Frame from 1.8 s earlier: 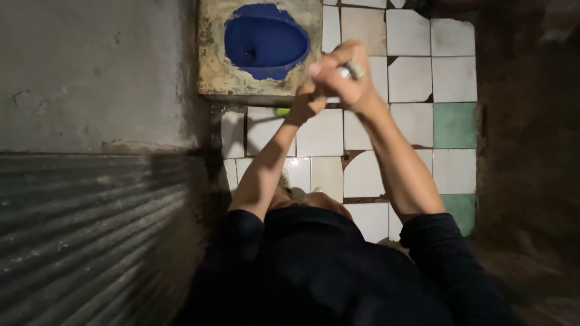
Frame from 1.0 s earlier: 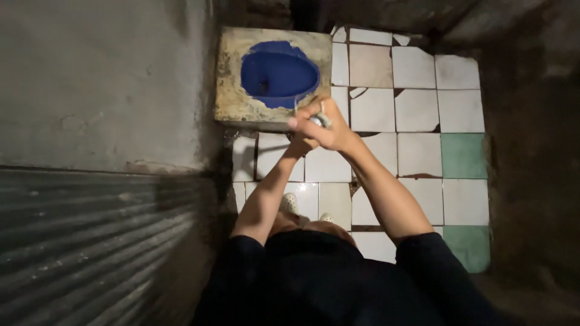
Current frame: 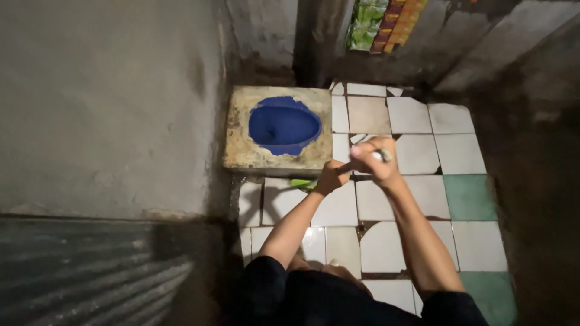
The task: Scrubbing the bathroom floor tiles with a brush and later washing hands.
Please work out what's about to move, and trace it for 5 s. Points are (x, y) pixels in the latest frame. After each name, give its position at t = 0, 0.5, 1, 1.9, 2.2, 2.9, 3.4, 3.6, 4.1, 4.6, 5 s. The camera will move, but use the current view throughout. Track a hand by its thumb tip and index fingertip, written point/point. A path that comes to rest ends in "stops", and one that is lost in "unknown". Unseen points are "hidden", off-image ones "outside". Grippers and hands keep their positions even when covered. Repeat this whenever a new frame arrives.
long-handled green floor brush: (343, 168) (325, 161) (306, 159) (347, 167) (364, 176) (472, 179) (451, 156) (460, 152) (465, 132) (511, 134) (564, 147)
left hand: (348, 169)/(352, 170) (330, 164)/(326, 166) (307, 160)/(304, 161) (349, 170)/(350, 167) (370, 178)/(363, 181) (448, 182)/(447, 180) (464, 174)/(455, 173) (469, 158)/(458, 162) (463, 137)/(459, 146) (511, 145)/(509, 139) (563, 157)/(561, 149)
right hand: (355, 149)/(368, 168) (353, 135)/(364, 158) (330, 135)/(335, 153) (373, 136)/(383, 162) (380, 165)/(376, 173) (570, 163)/(558, 175) (503, 171)/(498, 186) (530, 151)/(514, 162) (537, 122)/(519, 136) outside outside

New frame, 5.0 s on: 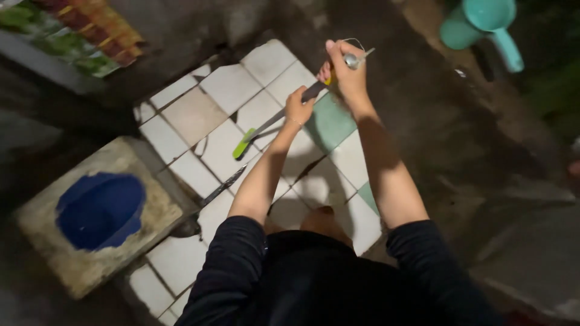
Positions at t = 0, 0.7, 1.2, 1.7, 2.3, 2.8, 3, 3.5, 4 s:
long-handled green floor brush: (288, 110) (367, 60) (399, 26) (394, 22) stops
teal plastic water dipper: (482, 20) (482, 20) (441, 24) (440, 32) (357, 40) (308, 59) (320, 53) (415, 28) (482, 45)
left hand: (315, 96)/(309, 88) (396, 30)/(384, 29) (408, 21)/(400, 7) (405, 72)/(405, 71) (343, 87)/(340, 91) (295, 97)/(290, 99) (309, 89)/(307, 93) (396, 61)/(390, 71) (453, 61)/(453, 60)
right hand: (326, 43)/(329, 66) (459, 30)/(470, 23) (451, 35)/(436, 50) (429, 54)/(434, 59) (353, 73)/(352, 77) (306, 87)/(307, 83) (317, 86)/(316, 84) (404, 57)/(406, 54) (472, 71)/(476, 66)

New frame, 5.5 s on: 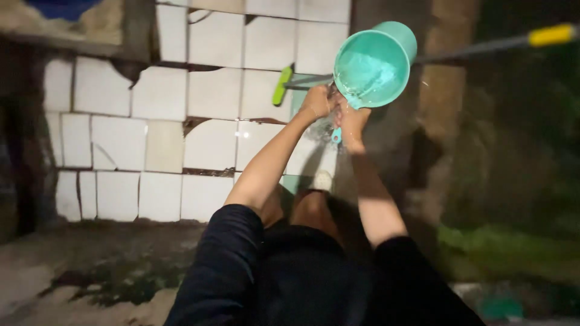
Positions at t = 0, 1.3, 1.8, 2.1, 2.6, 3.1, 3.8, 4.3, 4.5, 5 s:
teal plastic water dipper: (373, 69) outside outside outside outside outside outside outside outside outside
left hand: (339, 99)/(334, 98) (131, 15)/(132, 11) outside outside outside outside outside outside outside outside
right hand: (339, 95)/(340, 102) (124, 4)/(137, 8) outside outside outside outside outside outside outside outside

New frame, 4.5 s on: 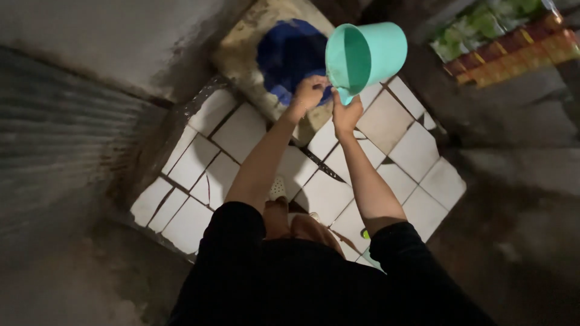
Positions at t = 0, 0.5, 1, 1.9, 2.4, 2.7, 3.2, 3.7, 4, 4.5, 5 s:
teal plastic water dipper: (363, 57) (429, 63) (441, 55) (443, 183) outside outside outside outside outside outside outside
left hand: (324, 81)/(327, 77) (372, 88)/(379, 85) (385, 79)/(390, 76) (387, 171)/(396, 168) (441, 312)/(449, 310) outside outside outside outside outside outside
right hand: (334, 88)/(344, 85) (389, 89)/(396, 88) (399, 87)/(414, 82) (405, 209)/(416, 204) outside outside outside outside outside outside outside

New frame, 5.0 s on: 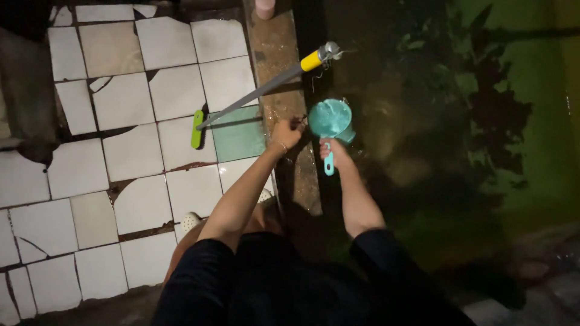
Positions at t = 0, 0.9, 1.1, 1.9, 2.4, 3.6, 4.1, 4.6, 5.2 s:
teal plastic water dipper: (331, 122) (313, 134) (292, 142) (242, 151) (240, 157) (236, 147) (217, 126) (192, 133) (85, 125)
left hand: (303, 124)/(302, 119) (269, 149)/(279, 150) (262, 157)/(268, 156) (226, 155)/(227, 154) (214, 146)/(215, 136) (201, 140)/(202, 134) (197, 137)/(196, 131) (183, 147)/(186, 142) (122, 161)/(125, 157)
right hand: (322, 136)/(322, 141) (280, 154)/(286, 163) (257, 162)/(262, 171) (237, 177)/(240, 180) (238, 154)/(230, 159) (234, 146)/(226, 149) (213, 122)/(218, 124) (189, 149)/(192, 154) (103, 177)/(112, 175)

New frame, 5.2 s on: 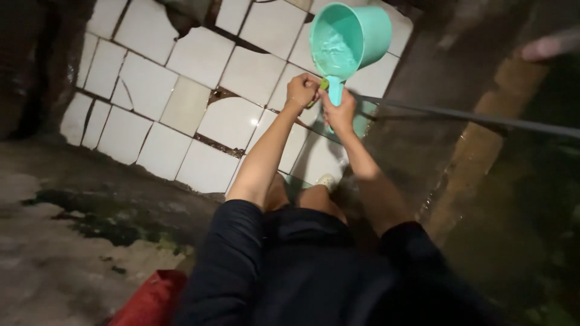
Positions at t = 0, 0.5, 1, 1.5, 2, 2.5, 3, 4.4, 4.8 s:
teal plastic water dipper: (348, 41) (248, 9) (148, 31) (266, 13) (486, 90) (524, 208) (459, 191) (396, 21) outside
left hand: (314, 82)/(318, 81) (241, 54)/(242, 58) (168, 72)/(167, 74) (259, 58)/(259, 59) (436, 106)/(431, 112) (473, 186)/(472, 184) (458, 173)/(458, 173) (341, 65)/(337, 63) (266, 32)/(260, 27)
right hand: (320, 89)/(323, 92) (239, 63)/(249, 64) (162, 82)/(169, 74) (262, 64)/(268, 59) (433, 118)/(438, 127) (479, 207)/(482, 210) (436, 194)/(433, 198) (347, 59)/(347, 69) (261, 16)/(265, 29)

